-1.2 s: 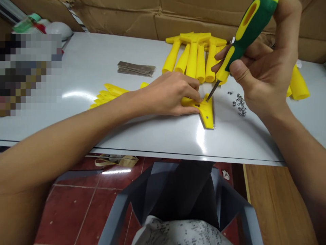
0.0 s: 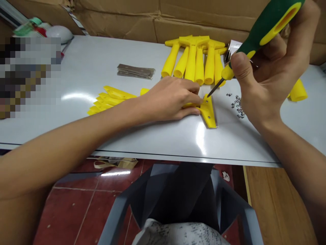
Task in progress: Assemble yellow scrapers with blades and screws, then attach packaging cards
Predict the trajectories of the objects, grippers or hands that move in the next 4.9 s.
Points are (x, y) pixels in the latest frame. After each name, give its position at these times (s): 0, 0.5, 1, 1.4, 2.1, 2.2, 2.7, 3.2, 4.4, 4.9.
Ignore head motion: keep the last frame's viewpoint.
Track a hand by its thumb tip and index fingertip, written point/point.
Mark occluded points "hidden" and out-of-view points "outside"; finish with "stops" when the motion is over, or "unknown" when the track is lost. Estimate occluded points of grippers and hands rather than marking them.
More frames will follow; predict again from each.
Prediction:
green and yellow screwdriver: (249, 49) (240, 54) (239, 54) (235, 51) (234, 53) (234, 51) (235, 53) (233, 54) (238, 52) (237, 53)
right hand: (234, 66)/outside (237, 71)/outside (237, 80)/outside (226, 83)/outside (228, 77)/outside (226, 78)/outside (224, 77)/outside (224, 71)/outside (238, 76)/(267, 1) (237, 77)/outside

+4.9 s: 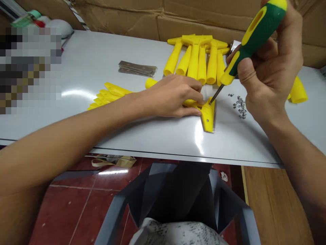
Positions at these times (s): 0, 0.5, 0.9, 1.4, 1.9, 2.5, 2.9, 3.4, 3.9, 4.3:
assembled yellow scraper: (188, 103) (189, 103) (190, 105) (187, 111) (191, 109) (190, 109) (195, 107) (194, 103) (180, 53) (176, 44)
black and white packaging card: hidden hidden hidden hidden hidden hidden hidden (257, 62) (255, 46) (221, 61)
left hand: (199, 112)/(201, 107) (199, 113)/(202, 108) (201, 114)/(199, 107) (201, 115)/(193, 110) (203, 114)/(195, 109) (203, 111)/(205, 103) (206, 112)/(206, 98) (205, 106)/(201, 98) (209, 17)/(185, 52) outside/(176, 35)
right hand: (241, 78)/(270, 2) (229, 86)/(279, 7) (233, 61)/(271, 6) (232, 54)/(265, 19) unknown

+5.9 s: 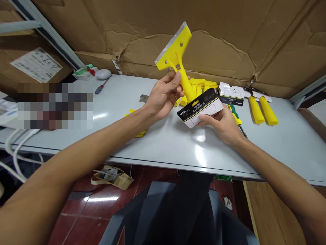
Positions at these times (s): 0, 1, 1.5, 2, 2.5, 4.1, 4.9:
assembled yellow scraper: (185, 82) (189, 89) (205, 119) (216, 120) (211, 116) (276, 111) (275, 110)
black and white packaging card: (200, 108) (197, 117) (203, 112) (211, 103) (199, 95) (267, 94) hidden
left hand: (183, 71)/(183, 75) (193, 81)/(184, 90) (206, 104)/(199, 108) (202, 97)/(198, 87) (191, 93)/(183, 77) (184, 98)/(187, 88) (187, 104)/(188, 93)
right hand: (195, 119)/(200, 109) (196, 121)/(205, 95) (200, 115)/(208, 95) (206, 106)/(221, 85) (199, 114)/(217, 80) (265, 101)/(271, 99) (273, 87)/(279, 77)

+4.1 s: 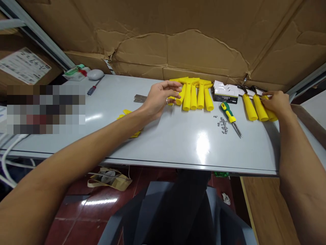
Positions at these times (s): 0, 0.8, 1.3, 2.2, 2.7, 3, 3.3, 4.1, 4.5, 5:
yellow T-shaped scraper handle: (173, 93) (173, 93) (176, 89) (186, 77) (214, 96) (196, 126) (195, 129) (183, 131) (178, 136) (180, 135)
thin metal scraper blade: hidden hidden hidden hidden hidden hidden (148, 100) (146, 96) (167, 82) (192, 105)
left hand: (179, 97)/(181, 88) (182, 104)/(183, 92) (185, 108)/(190, 95) (182, 85)/(187, 76) (187, 103)/(196, 91) (154, 99)/(155, 93) (155, 106)/(150, 96) (157, 100)/(152, 93) (170, 82)/(161, 72) (199, 108)/(190, 101)
right hand: (260, 99)/(265, 97) (266, 84)/(272, 75) (239, 87)/(234, 85) (207, 102)/(206, 88) (209, 96)/(209, 96) (196, 129)/(185, 121) (193, 132)/(182, 125) (182, 137)/(181, 126) (181, 139)/(183, 133) (199, 106)/(202, 105)

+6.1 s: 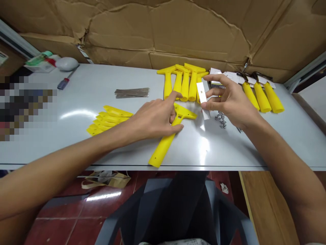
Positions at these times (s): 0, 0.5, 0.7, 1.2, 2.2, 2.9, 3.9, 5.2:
yellow T-shaped scraper handle: (170, 133) (177, 120) (177, 117) (175, 122) (164, 127) (164, 127) (170, 125) (171, 125)
thin metal scraper blade: (203, 101) (199, 110) (200, 108) (198, 120) (196, 125) (197, 122) hidden (200, 118)
yellow blade clamp plate: (118, 111) (118, 111) (118, 111) (118, 111) (121, 110) (185, 98) (196, 119) (193, 119)
left hand: (179, 124)/(181, 101) (179, 122)/(186, 104) (179, 120)/(187, 104) (177, 124)/(192, 118) (131, 114)/(124, 109) (186, 104)/(177, 98) (184, 127)/(188, 109) (181, 123)/(187, 115)
right hand: (198, 107)/(203, 81) (192, 115)/(199, 100) (190, 113)/(199, 103) (195, 120)/(202, 110) (195, 123)/(199, 125) (197, 93)/(200, 96) (193, 120)/(199, 103) (188, 122)/(197, 99)

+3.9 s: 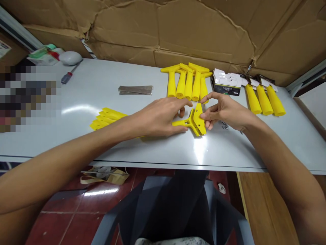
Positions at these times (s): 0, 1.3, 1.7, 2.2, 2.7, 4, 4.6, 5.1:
yellow T-shaped scraper handle: (173, 125) (174, 124) (170, 129) (167, 129) (167, 126) (168, 124) (169, 120) (169, 117)
thin metal scraper blade: hidden (202, 119) (200, 113) (199, 108) (198, 103) (200, 105) (201, 112) (199, 111)
yellow blade clamp plate: (199, 119) (196, 119) (195, 114) (192, 112) (194, 113) (195, 108) (195, 112) (193, 111)
left hand: (186, 127)/(190, 108) (184, 122)/(190, 115) (195, 126)/(191, 101) (198, 119)/(191, 108) (194, 119)/(194, 117) (206, 120)/(190, 120) (201, 119)/(185, 123) (193, 118)/(180, 121)
right hand: (196, 120)/(202, 104) (191, 122)/(200, 100) (189, 121)/(196, 99) (188, 121)/(195, 101) (193, 115)/(199, 108) (193, 112)/(202, 113) (188, 123)/(202, 120) (219, 106)/(225, 108)

